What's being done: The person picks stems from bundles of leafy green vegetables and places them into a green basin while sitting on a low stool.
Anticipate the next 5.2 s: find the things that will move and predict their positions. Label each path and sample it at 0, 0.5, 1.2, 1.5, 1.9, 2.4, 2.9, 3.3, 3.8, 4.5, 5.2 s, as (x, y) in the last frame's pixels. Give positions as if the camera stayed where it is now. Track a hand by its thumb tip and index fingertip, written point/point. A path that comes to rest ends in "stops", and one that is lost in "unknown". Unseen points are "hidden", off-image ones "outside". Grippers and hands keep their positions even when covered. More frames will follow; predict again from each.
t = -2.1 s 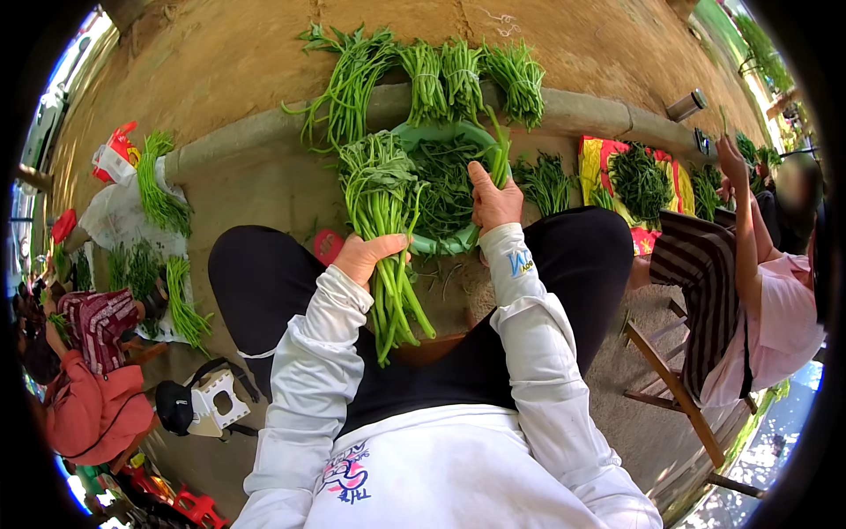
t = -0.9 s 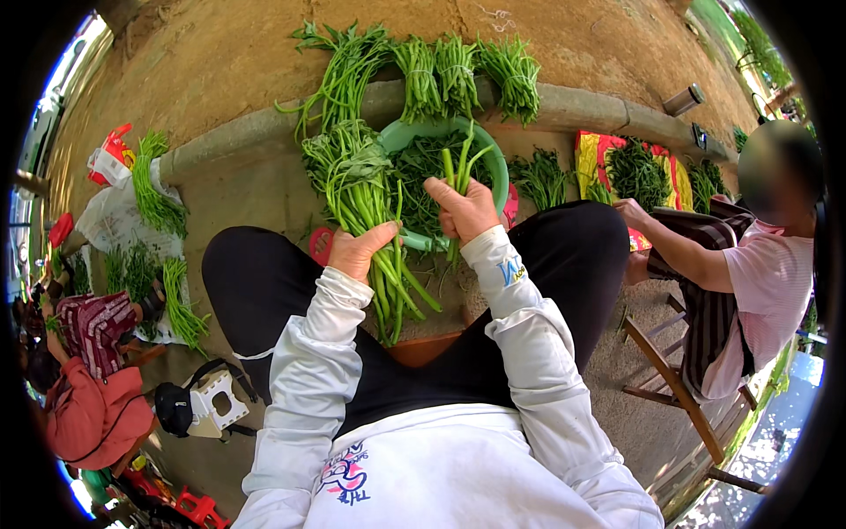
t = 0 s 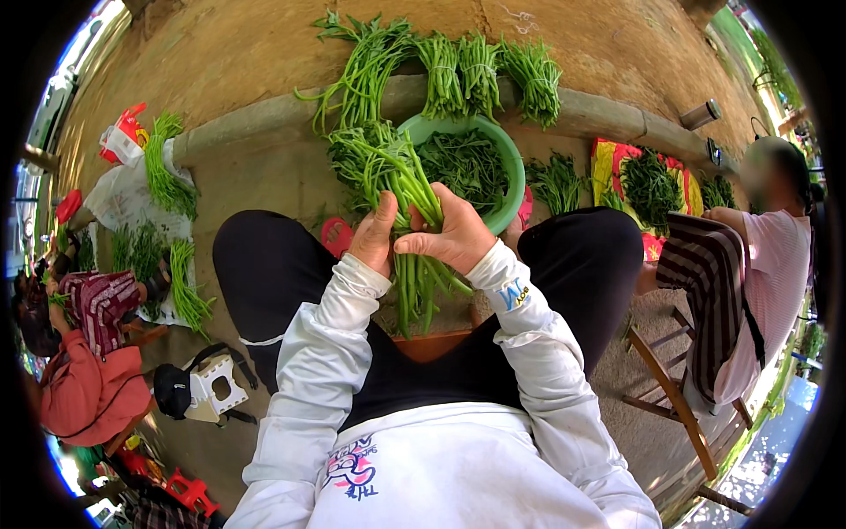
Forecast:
large bunch of leafy green stems: (397, 201) (393, 200) (355, 185) (343, 191) (397, 200) (373, 182) (381, 197) (386, 195) (373, 203) (366, 198) (374, 208)
small bunch of picked green stems: (430, 208) (434, 204) (532, 164) (562, 163) (509, 168) (448, 191) (438, 192) (463, 195) (499, 166) (434, 183) (501, 160)
left hand: (380, 196)/(412, 193) (412, 216)/(422, 203) (351, 187)/(381, 179) (373, 193)/(373, 188) (424, 231)/(431, 214) (411, 215)/(410, 207) (413, 217)/(413, 207) (413, 211)/(412, 200) (398, 218)/(398, 208) (392, 215)/(390, 202) (399, 221)/(398, 211)
right hand: (398, 246)/(414, 209) (417, 228)/(431, 209) (522, 156)/(508, 176) (552, 148)/(536, 164) (496, 154)/(485, 168) (425, 204)/(434, 196) (421, 201)/(432, 210) (438, 195)/(437, 213) (479, 161)/(483, 168) (432, 194)/(433, 176) (478, 168)/(479, 165)

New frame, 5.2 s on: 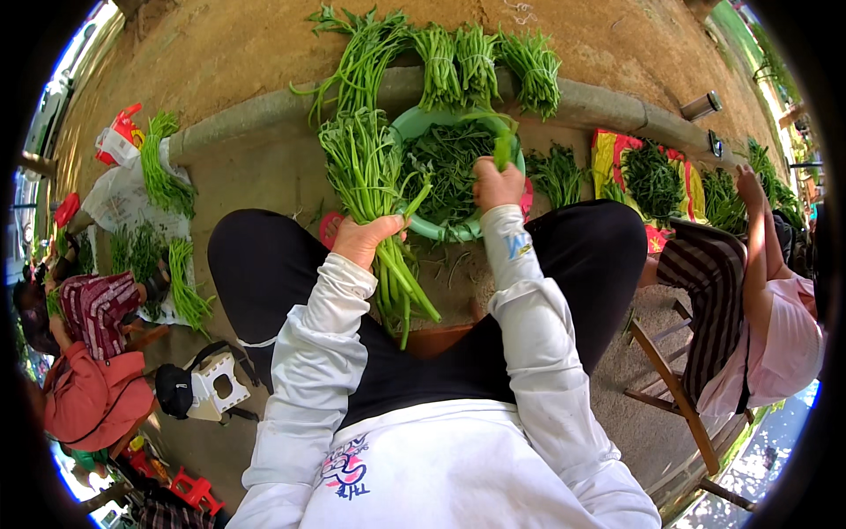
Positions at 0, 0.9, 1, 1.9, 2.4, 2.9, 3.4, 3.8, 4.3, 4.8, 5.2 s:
large bunch of leafy green stems: (373, 202) (376, 207) (377, 207) (372, 195) (346, 186) (337, 189) (337, 191) (358, 197) (342, 196) (353, 204) (365, 207)
small bunch of picked green stems: (502, 152) (437, 172) (426, 175) (468, 156) (467, 146) (439, 161) (442, 160) (473, 153) (487, 148) (473, 149) (456, 154)
left hand: (399, 215)/(397, 206) (383, 202)/(396, 203) (384, 201)/(397, 201) (397, 202)/(397, 193) (360, 203)/(366, 191) (344, 196)/(357, 190) (346, 203)/(358, 194) (371, 209)/(378, 204) (350, 215)/(363, 203) (357, 208)/(373, 210) (374, 212)/(388, 211)
right hand: (479, 160)/(480, 157) (413, 186)/(419, 169) (415, 188)/(422, 176) (448, 173)/(442, 176) (450, 161)/(451, 144) (435, 180)/(436, 165) (439, 177)/(440, 168) (456, 165)/(452, 166) (461, 160)/(462, 151) (442, 160)/(438, 154) (441, 159)/(446, 158)

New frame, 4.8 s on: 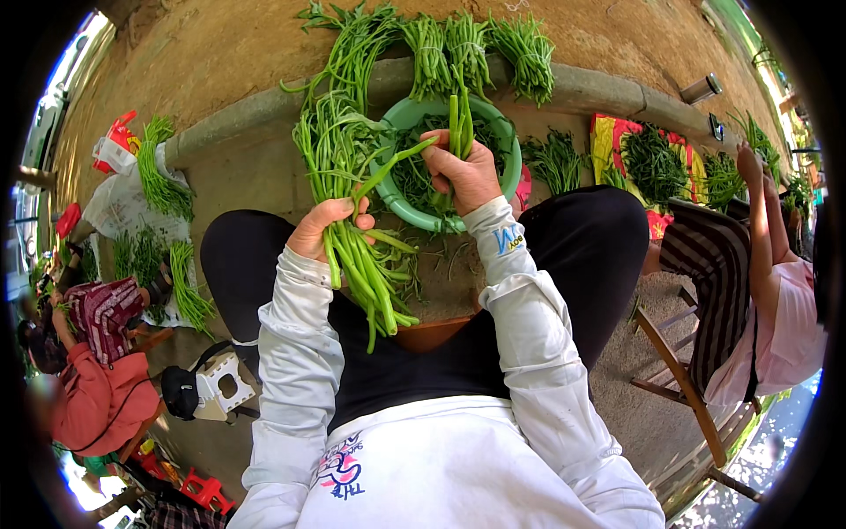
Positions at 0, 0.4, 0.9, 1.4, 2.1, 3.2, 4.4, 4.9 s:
large bunch of leafy green stems: (340, 198) (353, 201) (329, 189) (346, 183) (355, 193) (369, 209) stops
small bunch of picked green stems: (461, 136) (445, 143) (456, 141) (457, 167) (446, 186) (410, 186) (467, 130) (410, 170)
left hand: (344, 203)/(361, 204) (362, 205)/(377, 204) (352, 216)/(357, 202) (363, 227)/(370, 207) (379, 220)/(380, 204) (374, 193)/(393, 192) (389, 208)/(397, 199) (389, 211)/(395, 195)
right hand: (429, 149)/(426, 143) (429, 149)/(436, 148) (439, 159)/(430, 152) (452, 205)/(442, 192) (453, 205)/(455, 191) (399, 221)/(403, 208) (432, 163)/(424, 148) (427, 180)/(420, 163)

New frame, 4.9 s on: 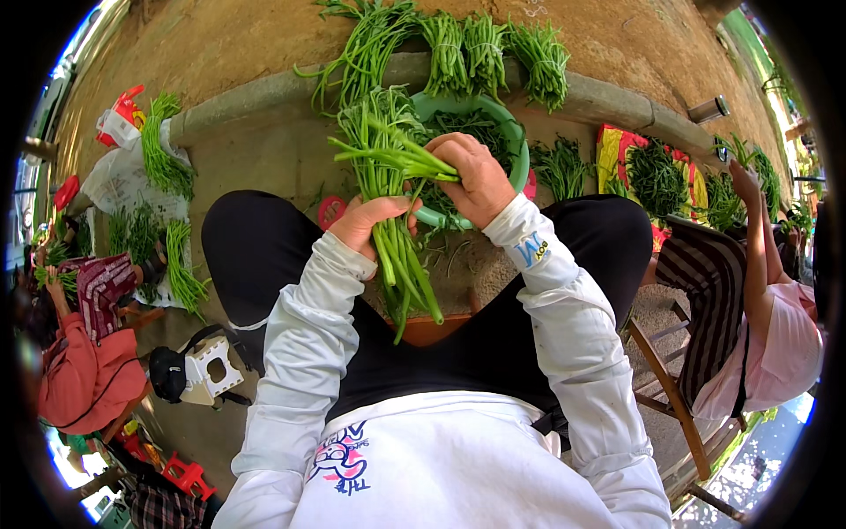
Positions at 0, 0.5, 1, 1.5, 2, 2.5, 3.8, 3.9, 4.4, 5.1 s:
large bunch of leafy green stems: (383, 196) (357, 196) (374, 192) (343, 199) (363, 179) (359, 181) (399, 187) (397, 187) (375, 196) (354, 192)
small bunch of picked green stems: (423, 163) (545, 128) (438, 167) (486, 155) (455, 161) (459, 162) (493, 146) (489, 145) (474, 154) (464, 154)
left hand: (400, 201)/(406, 187) (374, 185)/(375, 180) (384, 184)/(397, 183) (349, 178)/(351, 181) (391, 186)/(384, 170) (388, 183)/(383, 174) (427, 208)/(429, 197) (423, 205)/(425, 195) (393, 185)/(395, 184) (376, 179)/(376, 173)
right hand: (439, 174)/(434, 157) (533, 109)/(525, 123) (417, 202)/(419, 197) (465, 153)/(456, 155) (438, 172)/(427, 170) (437, 170)/(432, 168) (486, 124)/(467, 120) (483, 125)/(464, 120) (458, 143)/(445, 144) (447, 161)/(436, 166)

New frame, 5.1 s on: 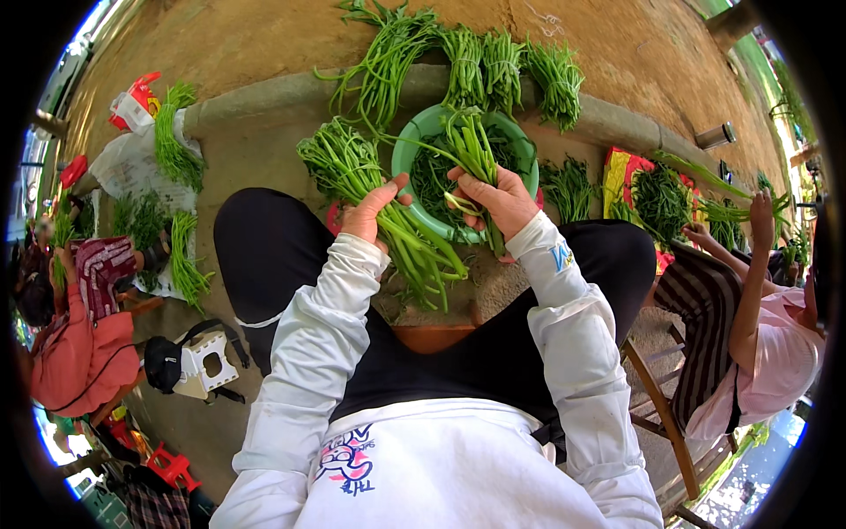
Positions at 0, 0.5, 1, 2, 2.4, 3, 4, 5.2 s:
large bunch of leafy green stems: (370, 198) (354, 173) (404, 185) (402, 187) (402, 191) (336, 198) (438, 218) (419, 173)
small bunch of picked green stems: (481, 169) (489, 196) (520, 181) (571, 171) (480, 207) (603, 180) (523, 188) (499, 187)
left hand: (393, 187)/(393, 182) (398, 192)/(394, 178) (432, 225)/(430, 212) (421, 192)/(419, 177) (433, 214)/(431, 194) (317, 167)/(326, 155) (456, 219)/(459, 218) (462, 208)/(461, 196)
right hand: (465, 175)/(453, 179) (485, 214)/(471, 217) (510, 198)/(493, 203) (551, 177)/(538, 187) (461, 227)/(458, 222) (587, 177)/(571, 171) (508, 191)/(498, 184) (482, 203)/(469, 200)

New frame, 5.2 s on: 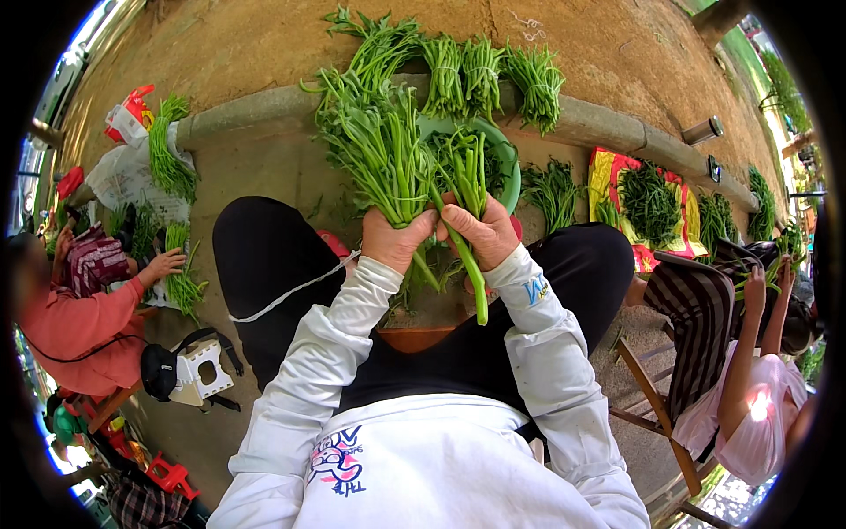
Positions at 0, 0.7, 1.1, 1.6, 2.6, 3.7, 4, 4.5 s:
large bunch of leafy green stems: (393, 179) (359, 177) (379, 171) (382, 171) (363, 159) (347, 165) (360, 155) (391, 133)
small bunch of picked green stems: (469, 189) (497, 186) (470, 200) (466, 198) (499, 188) (515, 192) (513, 191) (497, 201)
left hand: (435, 211)/(434, 199) (397, 172)/(388, 161) (422, 187)/(420, 172) (426, 191)/(425, 179) (407, 171)/(400, 155) (374, 155)/(372, 146) (395, 154)/(387, 141) (430, 149)/(426, 133)
right hand: (452, 205)/(441, 203) (479, 189)/(466, 181) (463, 208)/(443, 199) (457, 210)/(438, 203) (470, 201)/(466, 192) (504, 195)/(489, 195) (506, 196)/(488, 195) (487, 210)/(468, 209)

